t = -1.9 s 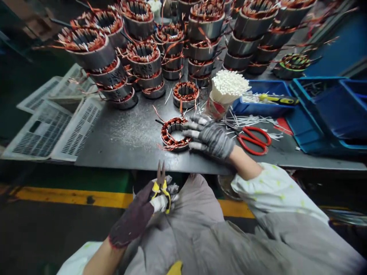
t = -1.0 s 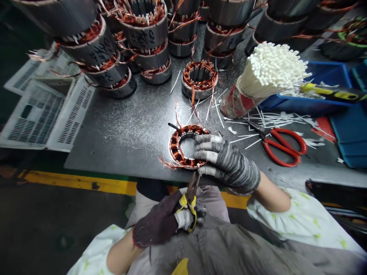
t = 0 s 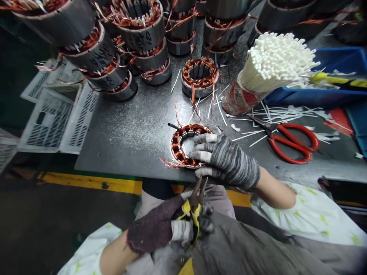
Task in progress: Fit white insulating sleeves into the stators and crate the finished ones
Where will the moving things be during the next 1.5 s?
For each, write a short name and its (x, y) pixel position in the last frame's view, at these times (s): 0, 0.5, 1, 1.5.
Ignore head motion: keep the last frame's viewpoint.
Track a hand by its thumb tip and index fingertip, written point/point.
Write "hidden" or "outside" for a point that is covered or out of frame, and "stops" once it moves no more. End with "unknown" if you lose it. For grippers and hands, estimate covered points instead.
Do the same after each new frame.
yellow-handled pliers: (193, 208) (190, 202) (183, 203) (171, 202)
left hand: (199, 231)/(204, 196) (198, 218)/(195, 187) (192, 218)/(191, 190) (168, 217)/(169, 195)

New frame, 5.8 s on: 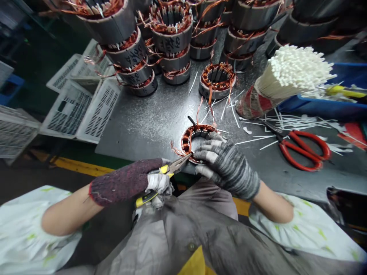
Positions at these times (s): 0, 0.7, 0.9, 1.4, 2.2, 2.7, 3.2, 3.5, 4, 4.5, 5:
copper-wound stator: (198, 144) (199, 145) (199, 146) (205, 149) (213, 147) (214, 146) (214, 146) (216, 145) (214, 148) stops
yellow-handled pliers: (166, 171) (154, 148) (166, 145) (169, 141) (166, 122) stops
left hand: (167, 182)/(173, 169) (162, 156)/(157, 139) (171, 154)/(166, 137) (178, 144)/(171, 128) (201, 157)/(201, 145) (200, 157)/(200, 152) (210, 165)/(213, 150) (209, 164)/(211, 148) (196, 161)/(204, 148) (189, 153)/(186, 148) (200, 146)/(193, 140)
right hand: (199, 167)/(195, 158) (189, 159)/(190, 156) (193, 159)/(195, 161) (204, 163)/(202, 159) (225, 153)/(222, 146) (246, 153)/(244, 152) (213, 159)/(209, 153) (294, 134)/(279, 132) (229, 156)/(221, 148) (206, 158)/(204, 155) (206, 156)/(205, 155)

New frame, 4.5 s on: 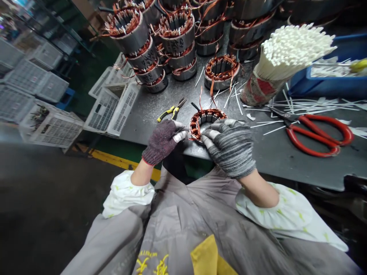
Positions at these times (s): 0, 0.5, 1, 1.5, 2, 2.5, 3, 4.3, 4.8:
copper-wound stator: (208, 128) (207, 127) (208, 127) (209, 126) (209, 124) (206, 127) (208, 128) (210, 127) (341, 159)
left hand: (187, 133)/(186, 130) (195, 125)/(192, 123) (191, 128)/(192, 125) (176, 124)/(179, 112) (210, 133)/(205, 133) (190, 112)/(190, 106) (203, 147)/(204, 124) (215, 128)/(205, 130) unknown
right hand: (203, 137)/(202, 136) (203, 137)/(203, 137) (204, 138)/(202, 136) (261, 122)/(251, 119) (221, 139)/(211, 127) (222, 139)/(211, 128) (228, 137)/(219, 125) (251, 141)/(245, 144) unknown

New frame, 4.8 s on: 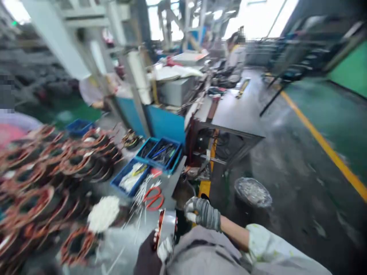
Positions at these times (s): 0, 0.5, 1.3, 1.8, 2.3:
copper-wound stator: (166, 229) (219, 143) (229, 100) (229, 100) hidden
left hand: (173, 236)/(169, 236) (234, 144)/(227, 142) (237, 122)/(237, 120) unknown

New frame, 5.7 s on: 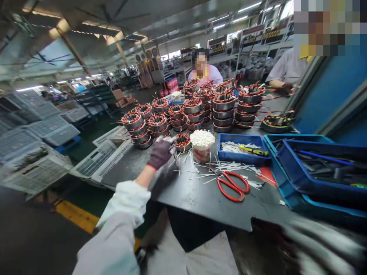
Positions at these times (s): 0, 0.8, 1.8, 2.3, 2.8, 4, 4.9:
copper-wound stator: (182, 142) (170, 177) (170, 176) stops
left hand: (175, 151)/(177, 142) (167, 187)/(169, 179) (159, 184)/(164, 173) (164, 184)/(169, 179) (168, 182)/(169, 176) (165, 184)/(170, 178) (167, 177)/(166, 166)

